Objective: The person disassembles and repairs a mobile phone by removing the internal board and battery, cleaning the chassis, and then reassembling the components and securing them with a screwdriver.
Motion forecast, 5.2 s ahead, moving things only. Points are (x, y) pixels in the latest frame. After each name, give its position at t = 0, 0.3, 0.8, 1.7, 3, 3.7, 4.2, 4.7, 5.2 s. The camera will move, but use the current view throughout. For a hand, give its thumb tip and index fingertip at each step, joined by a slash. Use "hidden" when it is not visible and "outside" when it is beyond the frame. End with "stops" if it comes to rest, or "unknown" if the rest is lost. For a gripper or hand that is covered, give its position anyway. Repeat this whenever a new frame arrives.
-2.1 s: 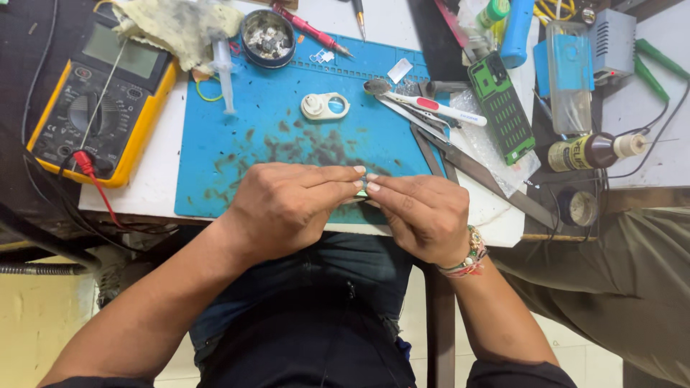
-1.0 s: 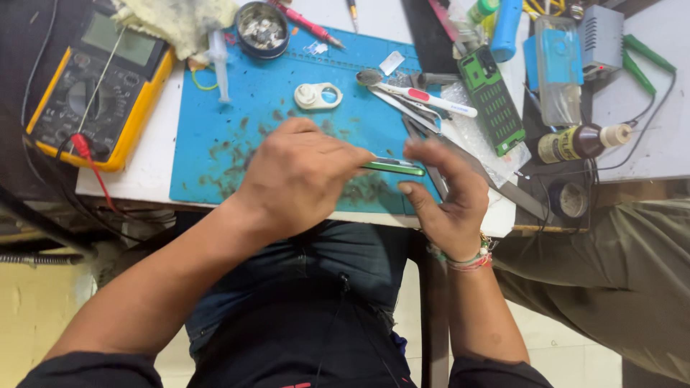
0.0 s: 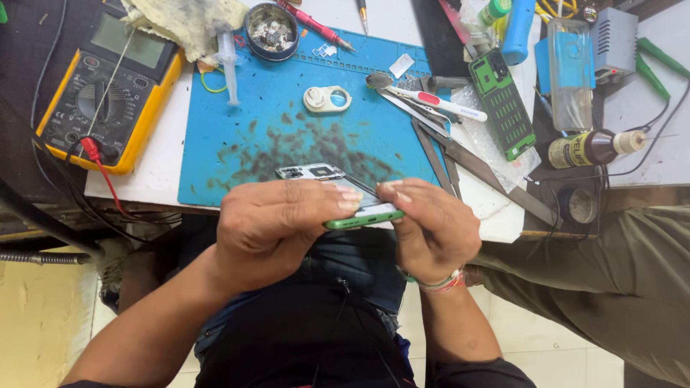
green smartphone with open back: (340, 196) (343, 194) (331, 192) (326, 191) (330, 177) (345, 174) (342, 177) (334, 165) (581, 192)
left hand: (327, 212)/(345, 205) (321, 211)/(331, 193) (325, 225)/(307, 147) (305, 202)/(307, 185) (284, 183)/(289, 170) (295, 188)/(273, 127) (338, 203)/(350, 186) (316, 173)/(317, 132) (173, 305)/(212, 273)
right hand: (389, 205)/(395, 191) (374, 196)/(389, 172) (370, 199)/(372, 184) (357, 188)/(357, 177) (385, 177)/(390, 157) (409, 186)/(414, 171) (379, 191)/(387, 168) (368, 173)/(373, 158) (579, 215)/(576, 219)

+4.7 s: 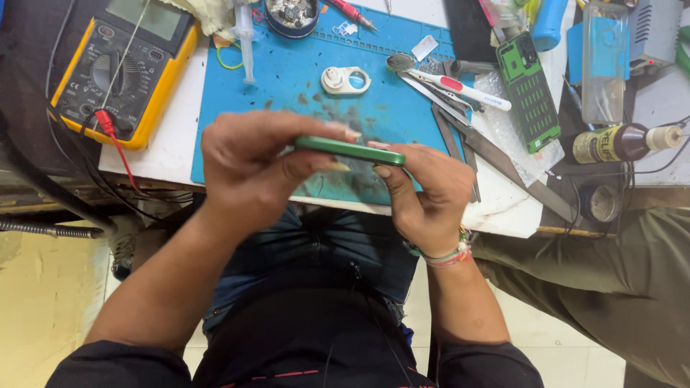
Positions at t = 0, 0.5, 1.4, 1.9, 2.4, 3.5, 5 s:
green smartphone with open back: (349, 151) (610, 195) (367, 164) (365, 156) stops
left hand: (330, 158)/(333, 115) (179, 286)/(218, 256) (253, 262)/(236, 232) (279, 262)/(333, 250) (308, 282)/(377, 261) (340, 193)/(345, 137) (344, 196)/(343, 135)
right hand: (382, 162)/(388, 146) (603, 217)/(597, 221) (386, 193)/(382, 166) (318, 263)/(339, 210) (416, 235)/(466, 190) (410, 203)/(423, 210) (356, 202)/(369, 179)

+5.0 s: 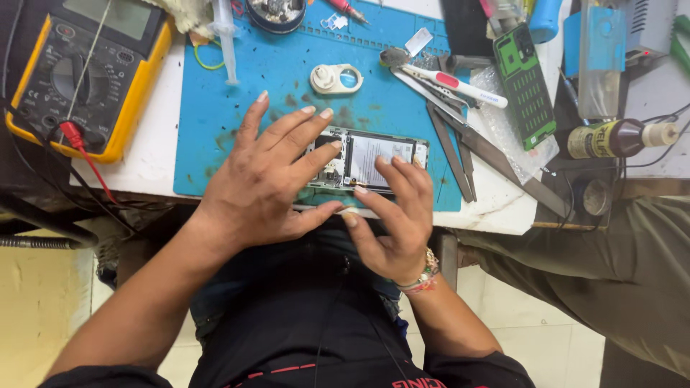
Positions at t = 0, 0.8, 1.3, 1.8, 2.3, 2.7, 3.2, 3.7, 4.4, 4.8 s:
red precision screwdriver: (345, 8) outside outside (361, 64) (334, 50) (337, 113) (340, 133) (318, 147) (347, 152) (345, 154)
left hand: (335, 207)/(333, 144) (330, 192)/(314, 131) (276, 144)/(255, 98) (287, 136)/(279, 140) (282, 136)/(264, 93) (300, 152)/(292, 132) (298, 154)/(293, 147) (305, 159)/(296, 139) (334, 196)/(311, 127) (335, 197)/(310, 128)
right hand: (348, 213)/(361, 189) (334, 13)/outside outside (370, 60)/(375, 51) (344, 52)/(368, 26) (363, 102)/(386, 62) (346, 132)/(379, 104) (337, 148)/(358, 105) (371, 149)/(378, 109) (368, 152)/(373, 112)

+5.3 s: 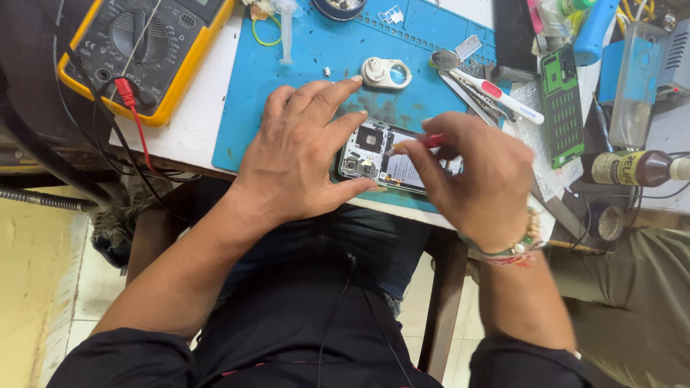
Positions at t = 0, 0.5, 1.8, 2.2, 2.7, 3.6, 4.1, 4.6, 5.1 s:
red precision screwdriver: (420, 143) (407, 152) (416, 103) (465, 96) (426, 112) (422, 113) (425, 114) (425, 116) (420, 125)
left hand: (370, 187)/(357, 114) (368, 188)/(352, 116) (365, 167)/(345, 95) (369, 171)/(348, 120) (370, 172)/(347, 122) (370, 168)/(348, 121) (370, 166)/(347, 122) (368, 164)/(349, 119) (357, 147)/(352, 134)
right hand: (406, 148)/(426, 123) (411, 156)/(440, 152) (416, 114)/(437, 103) (492, 94)/(517, 63) (445, 111)/(472, 92) (441, 111)/(467, 95) (445, 110)/(471, 94) (446, 113)/(472, 98) (447, 123)/(472, 105)

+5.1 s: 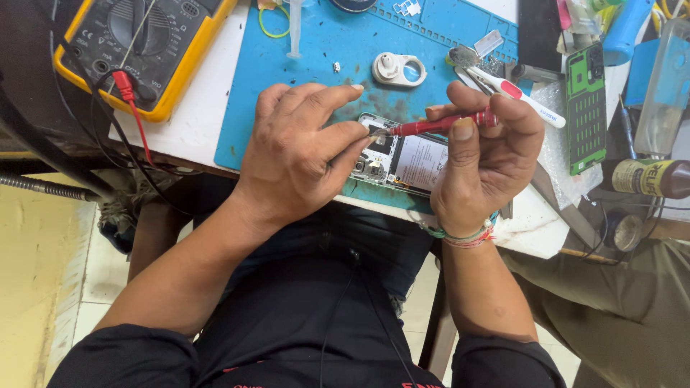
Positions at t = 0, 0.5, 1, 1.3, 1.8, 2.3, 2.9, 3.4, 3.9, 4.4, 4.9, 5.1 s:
red precision screwdriver: (433, 125) (433, 127) (419, 138) (395, 144) (364, 153) (366, 147) (441, 82) (338, 70) (321, 83) (411, 116) (411, 128) (399, 138)
left hand: (365, 145)/(361, 132) (364, 147)/(362, 131) (383, 186)/(364, 113) (380, 191)/(360, 113) (376, 189)/(356, 113) (375, 187)/(355, 110) (313, 144)/(296, 92) (248, 119)/(231, 81) (258, 123)/(238, 79) (341, 134)/(330, 107) (342, 138)/(339, 126) (343, 143)/(342, 130)
right hand: (462, 124)/(490, 106) (459, 128)/(489, 110) (431, 146)/(456, 117) (407, 148)/(419, 115) (373, 153)/(412, 149) (368, 147)/(401, 147) (416, 91)/(430, 67) (335, 74)/(360, 50) (322, 84)/(343, 61) (423, 124)/(463, 108) (415, 137)/(452, 119) (405, 147)/(435, 117)

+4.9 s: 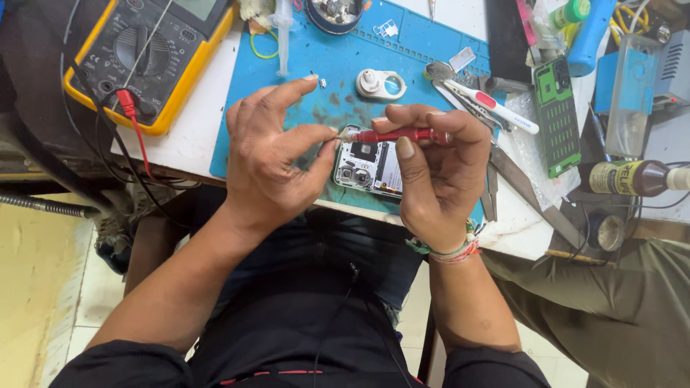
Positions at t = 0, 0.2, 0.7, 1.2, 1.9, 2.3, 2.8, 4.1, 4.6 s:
red precision screwdriver: (395, 136) (384, 145) (399, 119) (382, 112) (370, 123) (370, 122) (369, 123) (418, 94) (397, 139)
left hand: (332, 148)/(329, 137) (334, 153)/(332, 140) (366, 194)/(343, 122) (364, 193)/(340, 124) (363, 194)/(337, 126) (365, 195)/(338, 127) (365, 196)/(338, 128) (342, 151)/(327, 116) (338, 151)/(334, 140)
right hand: (398, 144)/(430, 126) (390, 154)/(414, 124) (407, 123)/(422, 91) (373, 111)/(387, 83) (370, 122)/(405, 109) (370, 116)/(402, 112) (366, 116)/(407, 113) (420, 97)/(440, 76) (403, 148)/(421, 125)

